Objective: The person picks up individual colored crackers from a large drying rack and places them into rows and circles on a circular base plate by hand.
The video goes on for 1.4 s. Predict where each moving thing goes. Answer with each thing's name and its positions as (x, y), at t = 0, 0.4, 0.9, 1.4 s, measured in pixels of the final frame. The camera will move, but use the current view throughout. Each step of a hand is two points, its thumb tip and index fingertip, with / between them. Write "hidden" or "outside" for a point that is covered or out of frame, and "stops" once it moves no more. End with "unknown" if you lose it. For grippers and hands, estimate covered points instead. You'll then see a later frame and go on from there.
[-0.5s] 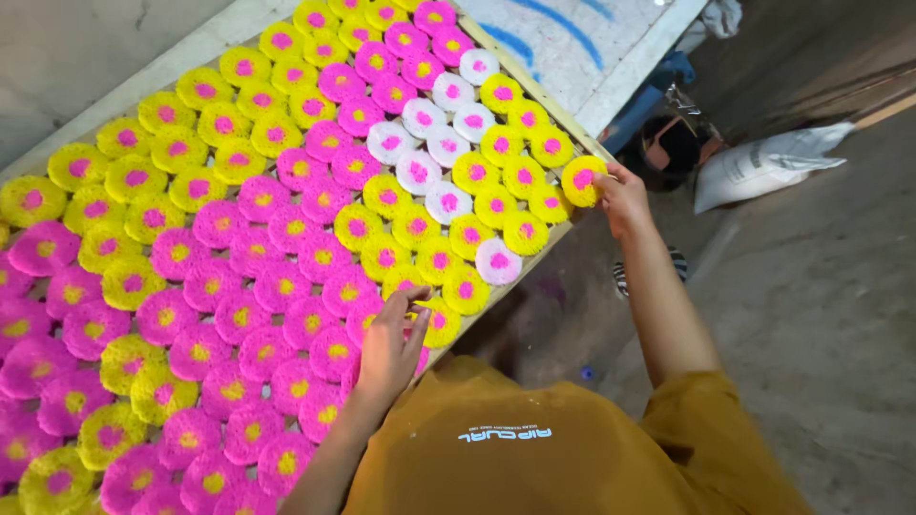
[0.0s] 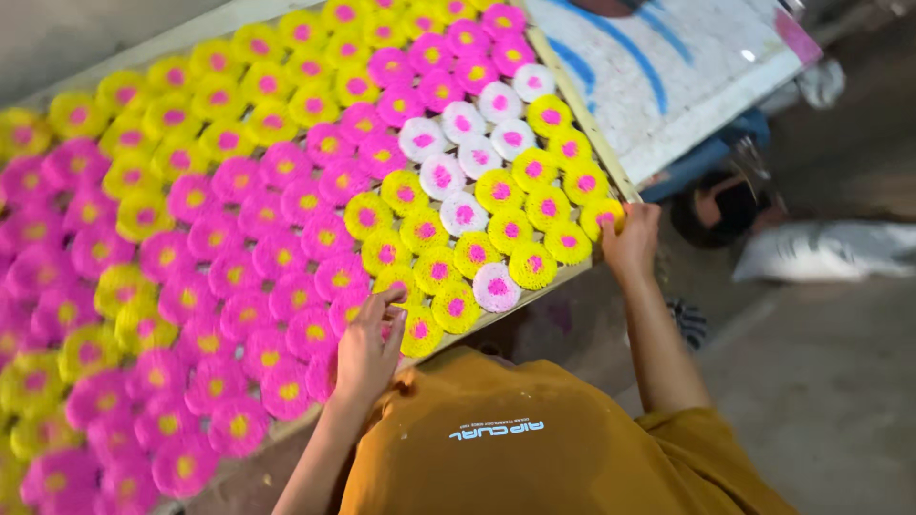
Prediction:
yellow cracker with pink center: (603, 219) (592, 242) stops
left hand: (399, 313)/(397, 294) (189, 416)/(158, 437) (142, 480)/(150, 473) outside/(126, 513)
right hand: (603, 217)/(623, 205) (607, 232)/(632, 212) (399, 409)/(389, 399) (313, 439)/(300, 422)

